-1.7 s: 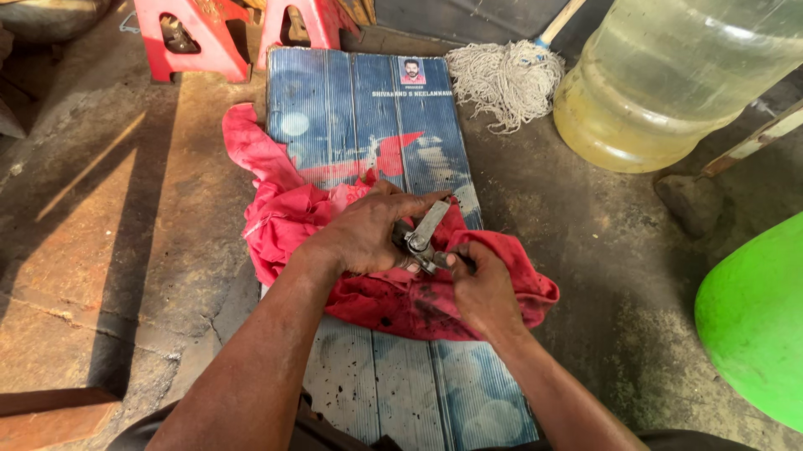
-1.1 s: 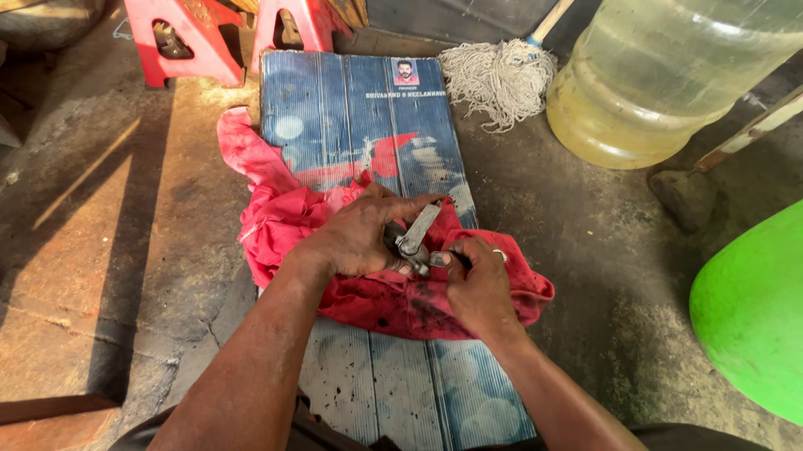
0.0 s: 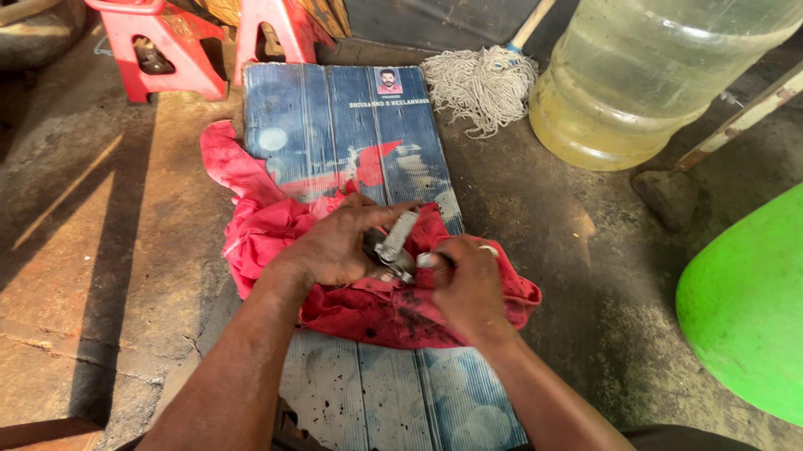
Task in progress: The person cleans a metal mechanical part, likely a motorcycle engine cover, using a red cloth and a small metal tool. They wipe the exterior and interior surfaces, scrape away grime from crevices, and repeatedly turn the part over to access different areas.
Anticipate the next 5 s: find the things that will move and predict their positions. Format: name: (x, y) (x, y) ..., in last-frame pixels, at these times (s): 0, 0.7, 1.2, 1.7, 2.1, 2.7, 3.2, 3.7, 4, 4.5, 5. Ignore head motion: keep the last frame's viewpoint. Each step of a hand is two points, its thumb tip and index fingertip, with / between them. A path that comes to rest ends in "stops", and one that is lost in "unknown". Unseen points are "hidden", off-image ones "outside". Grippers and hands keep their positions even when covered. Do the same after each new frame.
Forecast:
grey metal engine cover with lever: (385, 251) (393, 254) (392, 254) (395, 255) (400, 255) (402, 258) (401, 252) stops
small flat metal scraper blade: (432, 261) (423, 268) (460, 246) (451, 260) (432, 262) (431, 267) (494, 252) (449, 255) (429, 263) (448, 252) (487, 248)
left hand: (388, 289)/(418, 203) (389, 285)/(428, 205) (389, 295)/(427, 210) (399, 286)/(430, 222) (391, 278)/(417, 249) (398, 284)/(409, 255) (393, 279)/(408, 252) (393, 280)/(411, 252) (391, 277)/(410, 245) stops
right hand: (431, 254)/(436, 252) (417, 269)/(421, 263) (461, 252)/(456, 246) (460, 269)/(452, 258) (426, 261)/(424, 255) (424, 271)/(425, 266) (485, 268)/(504, 237) (455, 270)/(451, 252) (427, 272)/(426, 267) (459, 258)/(460, 255) (468, 266)/(487, 247)

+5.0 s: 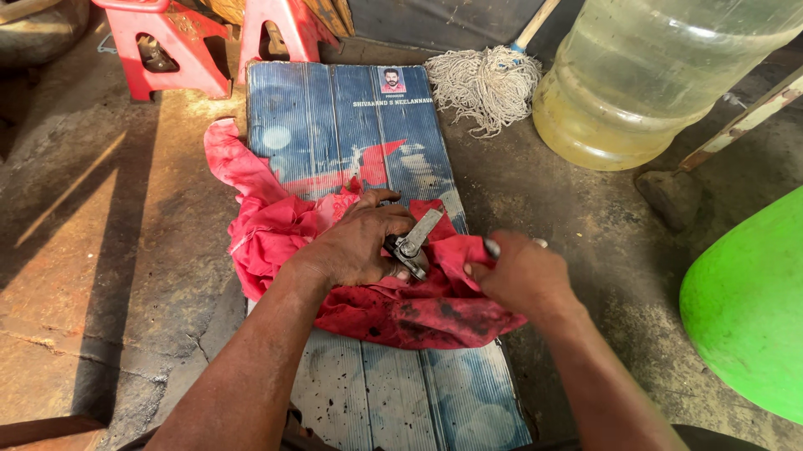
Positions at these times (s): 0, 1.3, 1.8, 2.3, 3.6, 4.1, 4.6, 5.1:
grey metal engine cover with lever: (403, 249) (337, 206) (373, 219) (408, 247) (399, 268) (413, 248) (375, 202) (397, 209)
small flat metal scraper blade: (492, 247) (415, 299) hidden hidden hidden hidden (361, 304) (390, 276)
stained red cloth: (359, 298) (359, 298) (372, 286) (339, 254) (329, 271) (341, 281) (365, 275) (365, 275)
left hand: (399, 281)/(412, 244) (308, 151)/(322, 136) (359, 179)/(361, 137) (411, 229)/(427, 184) (436, 218)/(410, 234) (409, 172)/(409, 209) (328, 135)/(331, 189) (356, 154)/(367, 194)
right hand: (472, 264)/(492, 246) (428, 274)/(448, 251) (439, 244)/(430, 244) (424, 264)/(439, 217) (446, 231)/(432, 236) (456, 231)/(468, 224) (389, 321)/(386, 302) (401, 330)/(399, 309)

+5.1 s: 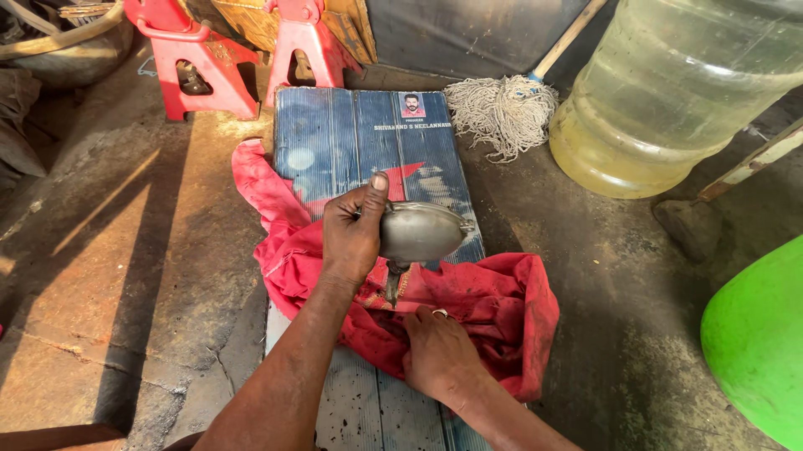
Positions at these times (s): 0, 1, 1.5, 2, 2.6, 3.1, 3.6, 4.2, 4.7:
grey metal engine cover with lever: (415, 233) (421, 243) (442, 246) (454, 257) (459, 261) (459, 260) (449, 250) (456, 251) (465, 259)
small flat metal scraper blade: (406, 297) (470, 239) (504, 230) (513, 227) (513, 227) (512, 228) (510, 227) (515, 228) (520, 228)
left hand: (379, 179)/(387, 217) (429, 263)/(414, 244) (461, 261)/(444, 260) (460, 278)/(447, 274) (465, 278)/(451, 276) (460, 281)/(448, 279) (461, 264)/(440, 270) (464, 271)/(448, 270) (472, 280)/(455, 280)
right hand: (414, 351)/(413, 330) (479, 243)/(465, 240) (511, 222)/(500, 231) (510, 226)/(526, 216) (499, 231)/(522, 219) (496, 240)/(523, 223) (500, 238)/(530, 216) (476, 257)/(485, 255) (503, 229)/(512, 231)

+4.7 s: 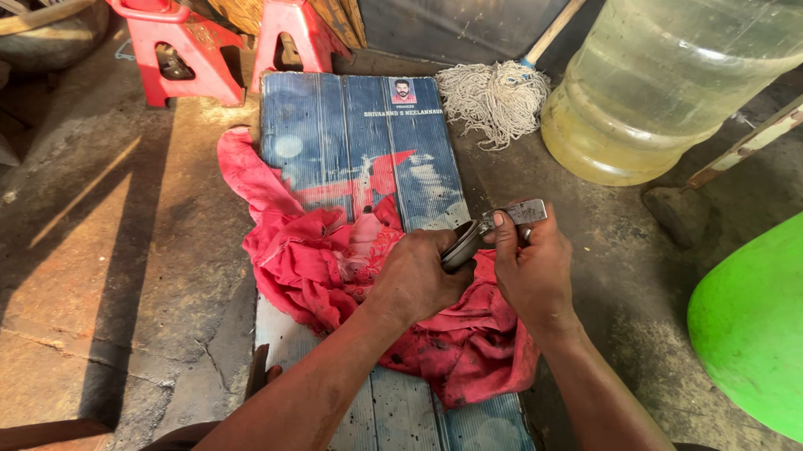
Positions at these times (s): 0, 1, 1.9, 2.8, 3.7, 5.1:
grey metal engine cover with lever: (459, 247) (437, 245) (415, 235) (399, 227) (411, 245) (425, 278)
small flat metal scraper blade: (514, 215) (529, 213) hidden hidden hidden (479, 237)
stained red cloth: (404, 330) (404, 330) (404, 330) (409, 301) (410, 301) (390, 320)
left hand: (466, 268)/(449, 268) (439, 274)/(426, 263) (387, 202)/(391, 228) (381, 187)/(377, 217) (409, 215)/(376, 243) (437, 279)/(442, 250)
right hand: (497, 216)/(506, 218) (517, 209)/(513, 217) (547, 233)/(564, 228) (464, 233)/(457, 220) (470, 241)/(467, 227) (467, 244)/(454, 237)

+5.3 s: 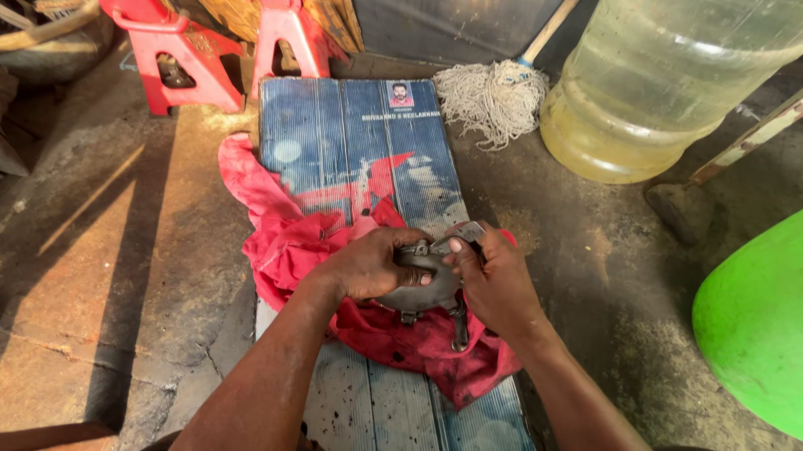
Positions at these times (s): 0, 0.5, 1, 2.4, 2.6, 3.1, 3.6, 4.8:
left hand: (430, 282)/(433, 249) (435, 285)/(440, 257) (433, 290)/(441, 255) (430, 298)/(431, 276) (431, 296)/(442, 275) (427, 299)/(433, 280) stops

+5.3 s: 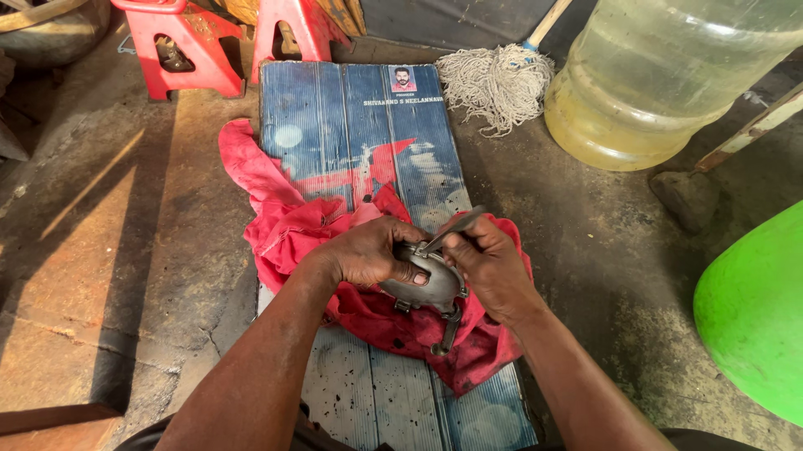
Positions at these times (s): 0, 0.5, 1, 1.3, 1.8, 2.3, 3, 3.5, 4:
grey metal engine cover with lever: (424, 279) (416, 267) (397, 246) stops
small flat metal scraper blade: (454, 228) (494, 203) (473, 230) (454, 254) (428, 268) (426, 269) (432, 251) (433, 232) (400, 249)
left hand: (427, 287)/(440, 264) (441, 239)/(428, 237) (394, 185)/(367, 189) (386, 201)/(377, 188) (373, 196)/(386, 203) (375, 193)/(386, 201) (384, 181)/(383, 196) (386, 187)/(396, 194) (390, 186)/(399, 198)
right hand: (447, 240)/(442, 241) (485, 208)/(480, 211) (473, 229)/(461, 227) (460, 263)/(460, 255) (429, 269)/(434, 275) (429, 284)/(430, 284) (427, 248)/(434, 250) (426, 244)/(433, 229) (409, 263)/(415, 251)

